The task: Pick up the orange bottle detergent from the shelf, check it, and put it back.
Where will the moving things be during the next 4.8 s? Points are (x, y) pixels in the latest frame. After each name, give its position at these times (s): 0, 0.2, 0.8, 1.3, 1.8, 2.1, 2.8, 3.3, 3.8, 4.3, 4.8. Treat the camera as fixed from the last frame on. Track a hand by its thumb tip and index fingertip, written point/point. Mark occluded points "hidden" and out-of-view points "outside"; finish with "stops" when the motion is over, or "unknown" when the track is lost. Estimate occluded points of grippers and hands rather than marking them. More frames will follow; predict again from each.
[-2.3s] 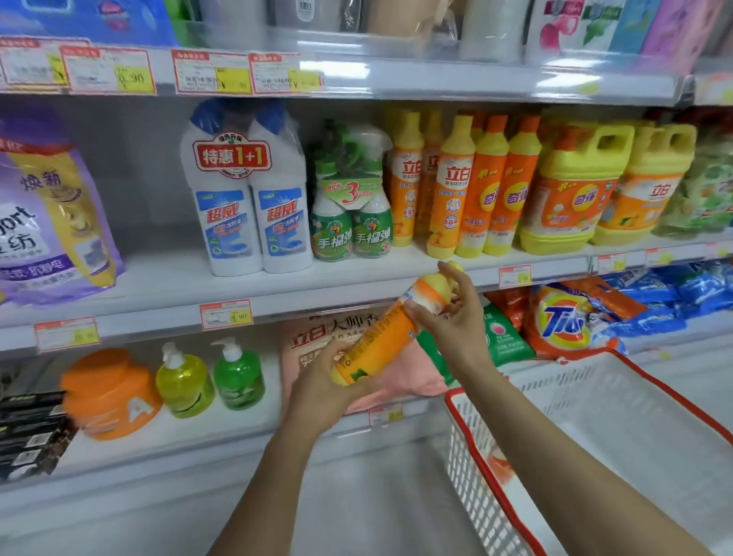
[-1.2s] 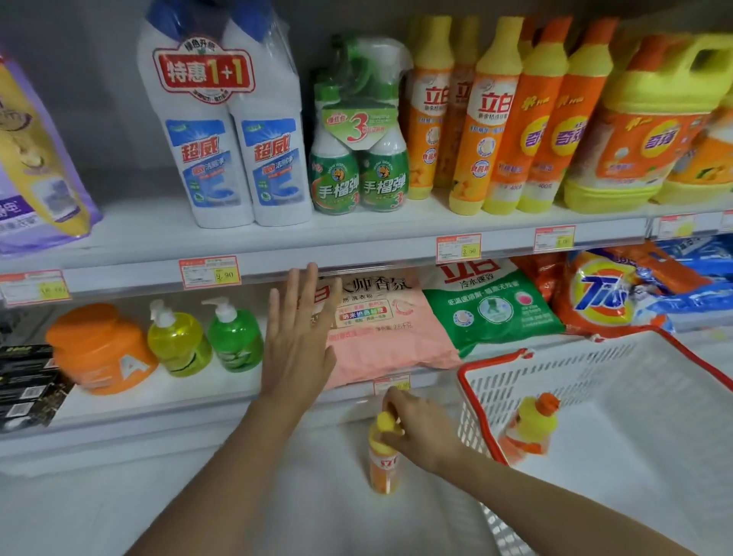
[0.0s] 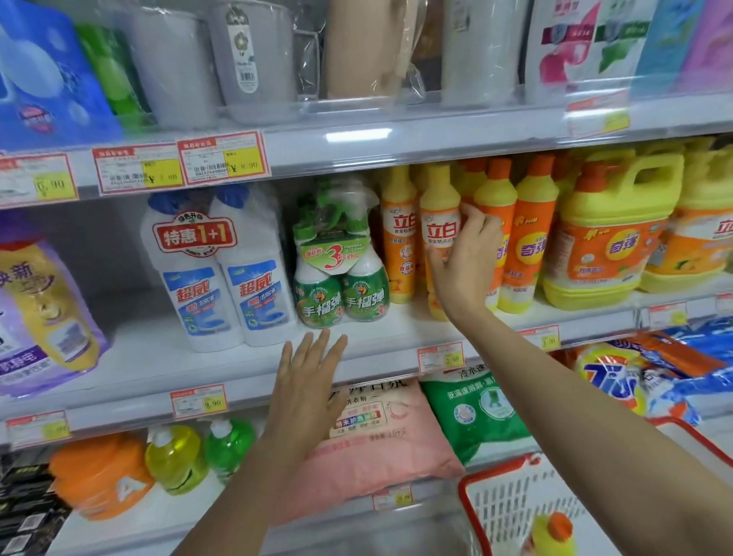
orange detergent bottle with yellow cap: (440, 238) (434, 239) (433, 323) (391, 413) (377, 395) (367, 409) (412, 450) outside outside outside outside
left hand: (349, 378)/(343, 325) (350, 376)/(343, 325) (400, 391)/(392, 364) (354, 473)/(348, 438) (328, 456)/(310, 421) (354, 454)/(314, 411) (391, 548)/(387, 480) outside/(395, 538) outside (392, 529)/(391, 489) (364, 365)/(357, 322)
right hand: (431, 243)/(467, 208) (421, 249)/(454, 219) (448, 297)/(470, 280) (418, 364)/(420, 358) (413, 364)/(425, 349) (392, 381)/(394, 391) (443, 377)/(440, 360) (422, 530)/(435, 496) outside/(431, 540) (418, 553)/(424, 517) (401, 229)/(426, 220)

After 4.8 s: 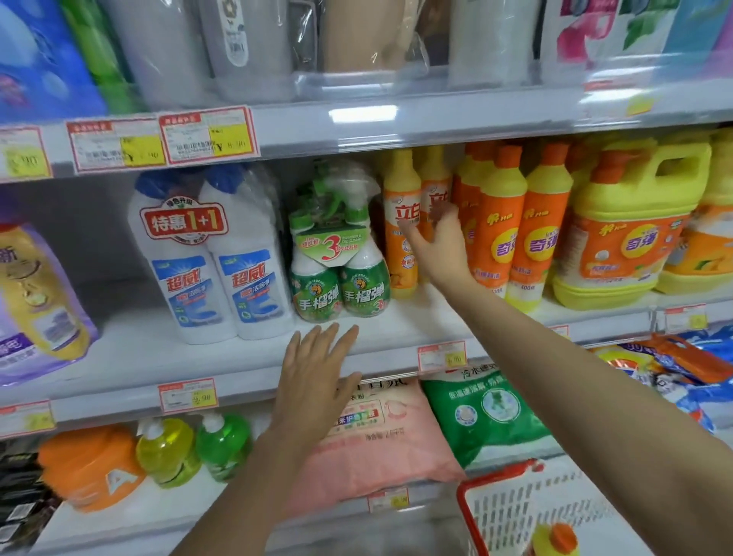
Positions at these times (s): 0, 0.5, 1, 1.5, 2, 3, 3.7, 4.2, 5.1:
orange detergent bottle with yellow cap: (401, 224) (419, 229) (433, 311) (388, 386) (358, 395) (363, 407) (354, 433) (359, 492) (387, 541)
left hand: (360, 362)/(354, 316) (360, 359)/(353, 317) (399, 390)/(374, 341) (369, 478)/(346, 419) (338, 506)/(308, 424) (355, 462)/(312, 407) (361, 514)/(340, 459) (322, 520)/(315, 460) (304, 427)/(299, 382)
right hand: (402, 220)/(429, 211) (404, 234)/(432, 223) (445, 288)/(453, 307) (405, 348)/(441, 321) (388, 352)/(421, 326) (394, 367)/(386, 382) (367, 376)/(367, 352) (350, 454)/(376, 437) (382, 550)/(379, 501)

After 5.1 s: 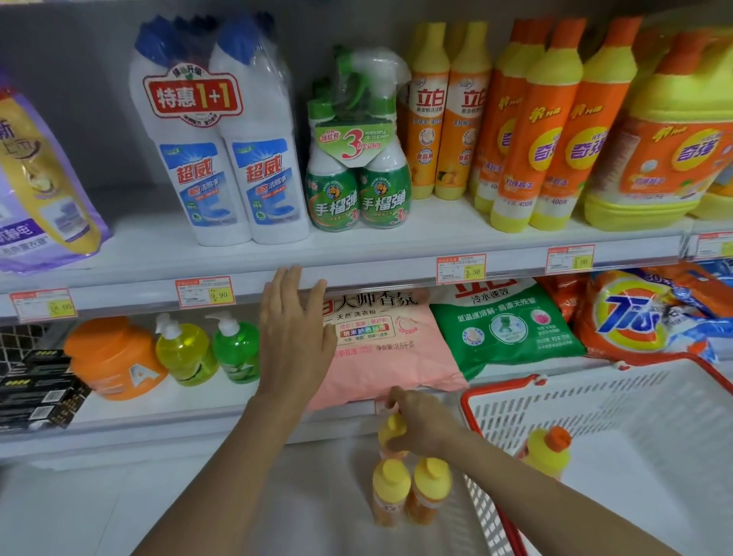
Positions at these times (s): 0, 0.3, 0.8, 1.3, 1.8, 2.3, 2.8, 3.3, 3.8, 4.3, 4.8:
orange detergent bottle with yellow cap: (426, 111) (426, 111) (426, 111) (426, 112) (522, 113) (420, 262) (380, 308) (361, 305) (334, 358) (351, 345) (424, 326)
left hand: (321, 328)/(316, 286) (372, 268)/(375, 229) (388, 272)/(381, 237) (389, 267)/(383, 235) (399, 246)/(395, 211) (332, 278)/(348, 295) (306, 336)/(310, 318) (289, 340)/(275, 314) (329, 361)/(300, 298) (310, 350)/(308, 339) (358, 367)/(353, 348)
right hand: (389, 441)/(388, 402) (418, 216)/(418, 212) (411, 97)/(450, 52) (412, 99)/(446, 68) (528, 103)/(580, 85) (505, 204)/(487, 213) (454, 230)/(447, 247) (434, 252)/(450, 231) (353, 366)/(345, 314) (393, 284)/(421, 225) (486, 249)/(478, 235)

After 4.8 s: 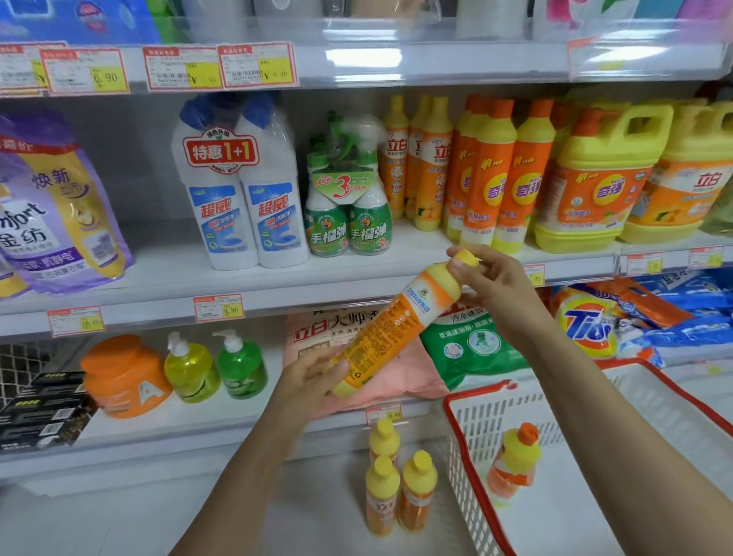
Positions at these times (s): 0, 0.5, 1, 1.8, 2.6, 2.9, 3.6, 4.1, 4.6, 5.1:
orange detergent bottle with yellow cap: (403, 322) (423, 401) (414, 435) (407, 441) stops
orange detergent bottle with yellow cap: (433, 164) (433, 164) (433, 164) (433, 164) (431, 166) (427, 166) (453, 187) (430, 217) (415, 232) (387, 242)
left hand: (352, 363)/(347, 350) (386, 430)/(388, 402) (387, 433)/(394, 420) (374, 278)/(379, 259) (373, 285)/(376, 255) (372, 285)/(375, 256) (376, 271)/(373, 243) (387, 245)/(393, 256) (366, 250)/(363, 239) (337, 242)/(337, 217)
right hand: (450, 264)/(444, 254) (415, 370)/(421, 356) (411, 433)/(415, 422) (409, 248)/(410, 245) (427, 161)/(454, 138) (421, 172)/(455, 145) (440, 180)/(460, 176) (441, 198)/(439, 202) (440, 218)/(439, 213) (414, 230)/(414, 247)

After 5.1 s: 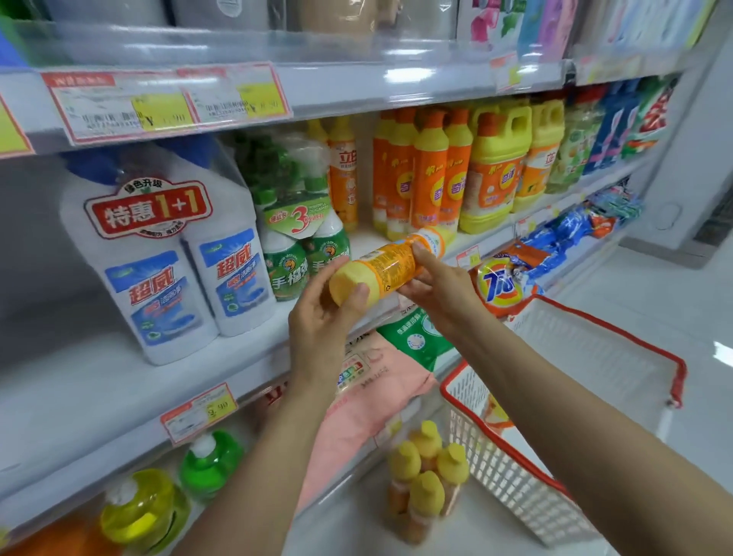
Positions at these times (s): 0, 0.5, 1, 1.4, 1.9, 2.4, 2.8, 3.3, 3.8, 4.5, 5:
orange detergent bottle with yellow cap: (389, 267) (405, 289) (430, 356) (438, 364) (420, 373) (371, 505) (378, 499) (374, 486) stops
orange detergent bottle with yellow cap: (344, 172) (344, 172) (344, 172) (344, 172) (344, 172) (344, 172) (344, 172) (344, 172) (344, 172) (358, 181) (434, 207)
left hand: (369, 285)/(350, 258) (408, 351)/(385, 325) (425, 425)/(423, 400) (411, 449)/(400, 429) (376, 440)/(378, 421) (363, 526)/(368, 489) (340, 464)/(350, 450) (357, 313)/(344, 281) (344, 315)/(339, 303) (345, 306)/(340, 283) (374, 258)/(366, 261)
right hand: (411, 248)/(403, 263) (435, 242)/(433, 241) (442, 292)/(434, 280) (444, 320)/(446, 307) (427, 326)/(429, 315) (362, 485)/(359, 459) (371, 483)/(354, 451) (387, 210)/(387, 202) (340, 172)/(365, 159) (356, 193)/(373, 183) (436, 210)/(433, 207)

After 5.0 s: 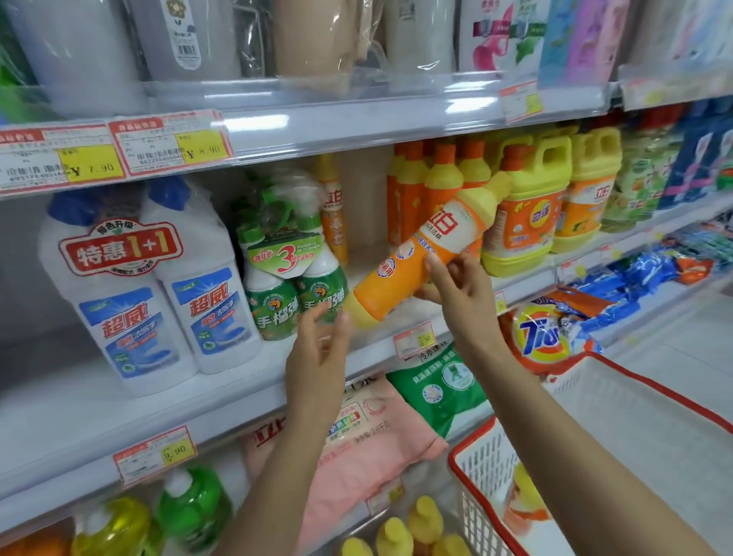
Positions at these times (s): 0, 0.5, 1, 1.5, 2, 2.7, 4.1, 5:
orange detergent bottle with yellow cap: (426, 251) (414, 338) (421, 334) (406, 322) (393, 231) (362, 217) (341, 213) (341, 213)
left hand: (346, 306)/(344, 308) (365, 364)/(346, 329) (391, 362)/(361, 319) (379, 385)/(375, 358) (343, 357)/(337, 326) (333, 368)/(336, 341) (328, 359)/(323, 346) (328, 359)/(325, 349)
right hand: (428, 255)/(429, 251) (451, 299)/(440, 314) (463, 300)/(467, 295) (428, 284)/(441, 246) (392, 230)/(421, 195) (370, 213)/(382, 164) (375, 245)/(383, 217) (322, 193)/(323, 152)

